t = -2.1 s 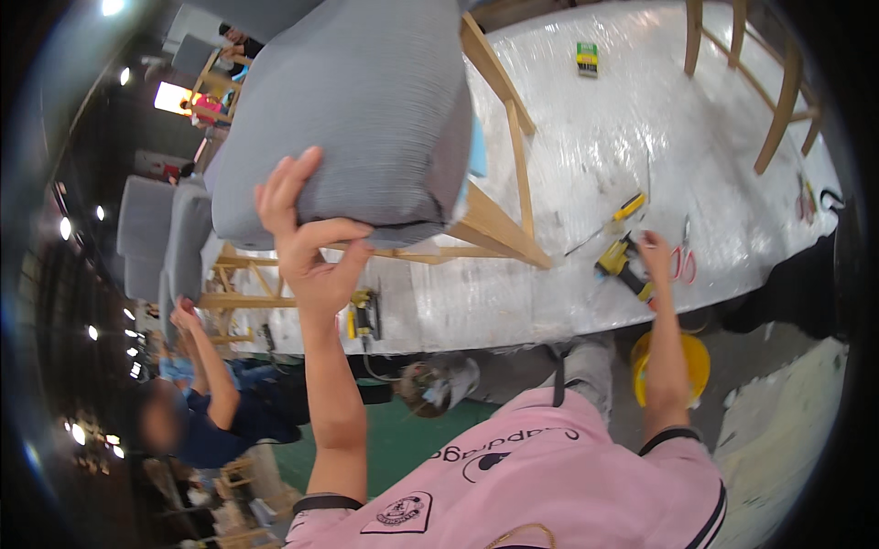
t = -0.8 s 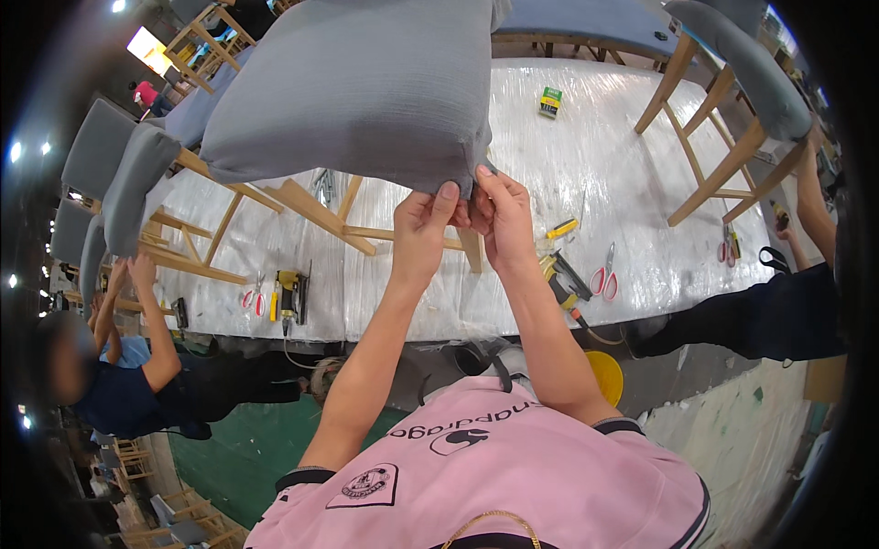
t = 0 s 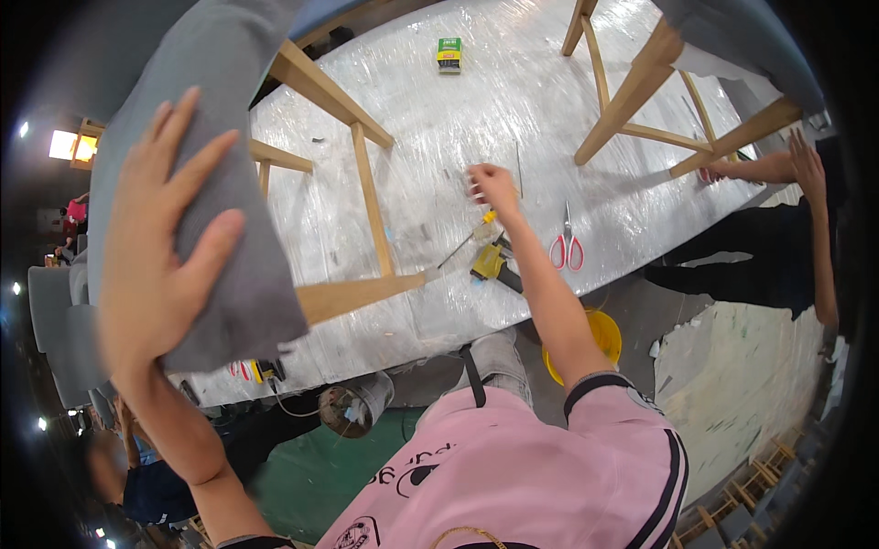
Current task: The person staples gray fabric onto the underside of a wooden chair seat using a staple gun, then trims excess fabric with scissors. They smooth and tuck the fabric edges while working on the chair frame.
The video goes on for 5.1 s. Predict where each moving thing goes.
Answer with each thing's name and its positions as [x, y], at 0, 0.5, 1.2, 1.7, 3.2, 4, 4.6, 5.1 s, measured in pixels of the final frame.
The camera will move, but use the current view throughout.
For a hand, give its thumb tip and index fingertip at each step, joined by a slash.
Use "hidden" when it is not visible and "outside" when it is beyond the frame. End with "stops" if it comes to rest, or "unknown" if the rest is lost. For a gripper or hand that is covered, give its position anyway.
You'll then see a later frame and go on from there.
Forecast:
long thin metal needle: [519, 169] [514, 151] [202, 384] [199, 382] [493, 250] [293, 380] [251, 386] [221, 381]
left hand: [207, 239]/[205, 155] [228, 363]/[161, 296] [265, 335]/[183, 291] [270, 336]/[203, 293] [261, 334]/[241, 306] [245, 316]/[266, 306] [245, 322]/[272, 318] [242, 313]/[264, 312]
right hand: [460, 171]/[457, 178] [520, 166]/[520, 163] [263, 294]/[272, 278] [263, 297]/[278, 279] [501, 252]/[492, 232] [348, 388]/[346, 362] [287, 397]/[299, 377] [257, 378]/[270, 358]

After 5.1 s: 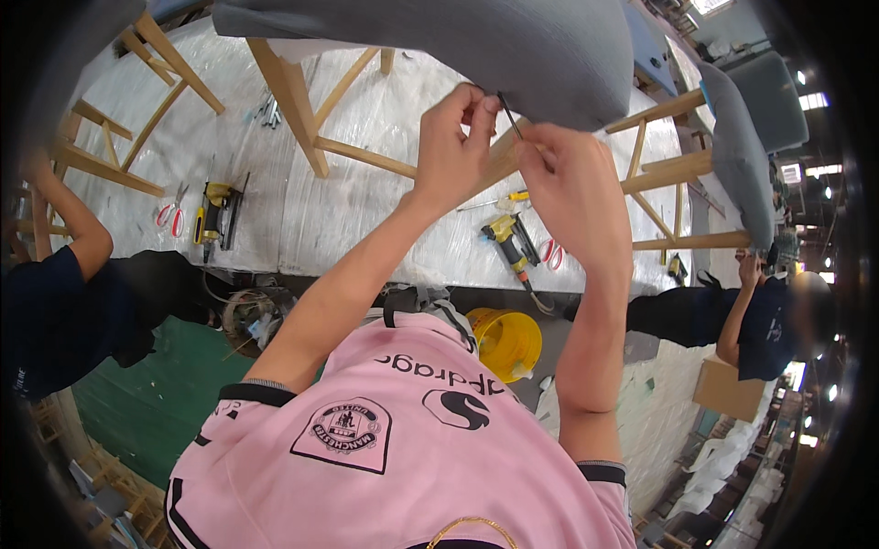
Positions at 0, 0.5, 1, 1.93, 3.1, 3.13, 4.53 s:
long thin metal needle: [511, 117] [508, 118] [510, 114] [523, 155] hidden hidden [523, 153]
left hand: [497, 98]/[490, 114] [484, 94]/[481, 109] [487, 94]/[487, 108] [489, 102]/[490, 107] [488, 120]/[482, 124] stops
right hand: [528, 145]/[526, 144] [523, 143]/[524, 149] [516, 127]/[520, 138] [540, 196]/[549, 212] [498, 120]/[509, 131] [498, 119]/[509, 130] [541, 192]/[549, 215]

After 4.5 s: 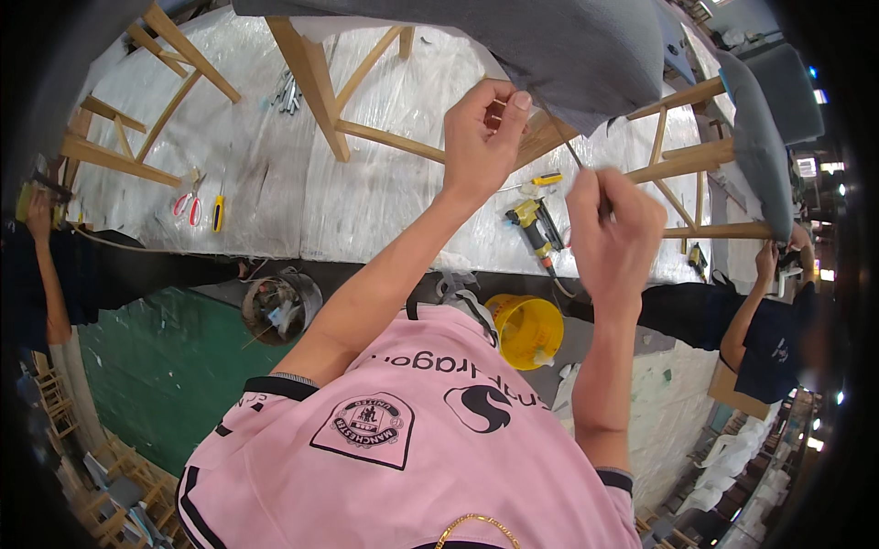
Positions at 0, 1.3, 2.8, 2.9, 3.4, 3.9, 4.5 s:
long thin metal needle: [562, 136] [588, 192] [548, 175] [547, 177] [436, 221] [442, 205] [445, 200]
left hand: [526, 97]/[523, 104] [563, 173]/[578, 171] [544, 155]/[545, 157] [541, 157]/[543, 160] [434, 199]/[431, 199] [436, 183]/[435, 183] [447, 201]/[443, 198]
right hand: [581, 176]/[588, 199] [633, 274]/[606, 296] [710, 293]/[665, 215] [710, 294]/[660, 213] [512, 258]/[523, 239] [607, 198]/[603, 189] [455, 238]/[444, 231]

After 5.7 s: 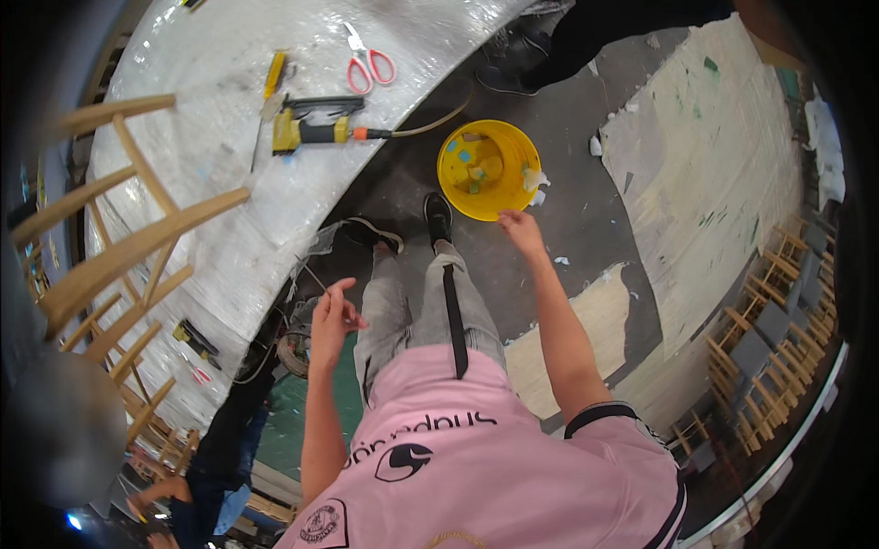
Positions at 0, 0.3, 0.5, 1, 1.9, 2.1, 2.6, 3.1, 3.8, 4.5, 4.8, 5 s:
long thin metal needle: [317, 280] [368, 262] [358, 254] [375, 286] [344, 276] [310, 320] [296, 339] [273, 295] [252, 273] [202, 283] [194, 287] [237, 316]
small blue foam piece: hidden hidden hidden hidden [361, 301] [330, 340] [310, 375] [300, 344] [236, 241] [216, 324] [206, 322] [197, 312]
left hand: [336, 289]/[353, 285] [372, 279]/[383, 285] [360, 266]/[373, 273] [378, 293]/[388, 302] [349, 305]/[361, 300] [322, 344]/[328, 337] [296, 372]/[303, 372] [282, 334]/[298, 344] [257, 295]/[290, 285] [238, 334]/[267, 329] [241, 343]/[272, 340] [230, 344]/[246, 299]
right hand: [499, 216]/[498, 215] [491, 186]/[492, 185] [469, 170]/[470, 172] [448, 167]/[450, 164] [370, 288]/[363, 289] [331, 337]/[328, 335] [296, 360]/[319, 360] [295, 364]/[325, 350] [245, 227]/[238, 241] [212, 329]/[229, 324] [207, 320]/[224, 327] [194, 313]/[221, 316]

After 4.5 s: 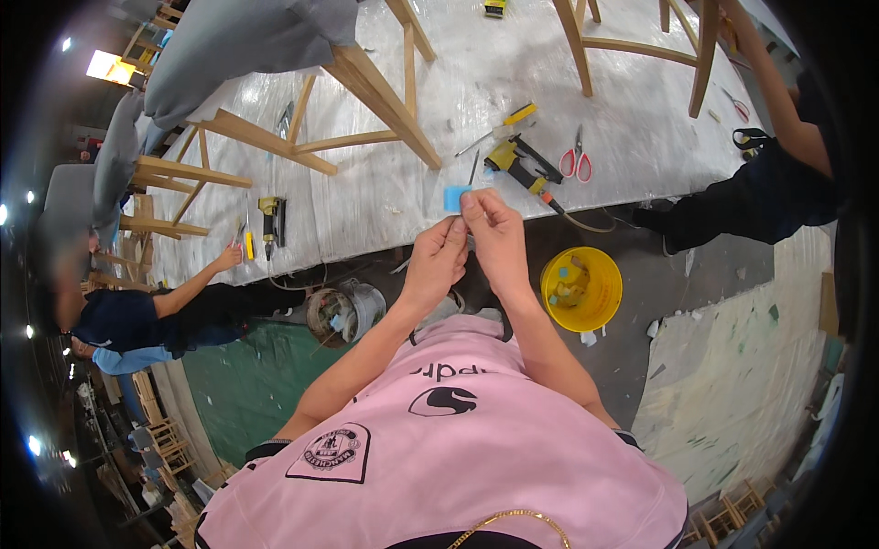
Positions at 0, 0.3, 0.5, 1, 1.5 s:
long thin metal needle: [472, 173] [475, 169] [470, 210] [414, 216] [406, 226]
small blue foam piece: [457, 199] [458, 191] [472, 179] [423, 247] [467, 228]
left hand: [459, 219]/[474, 235] [464, 224]/[478, 243] [456, 217]/[474, 209] [392, 175]/[409, 178] [376, 178]/[393, 173]
right hand: [463, 197]/[456, 209] [470, 190]/[461, 206] [483, 177]/[474, 198] [429, 239]/[436, 248] [473, 225]/[477, 231]

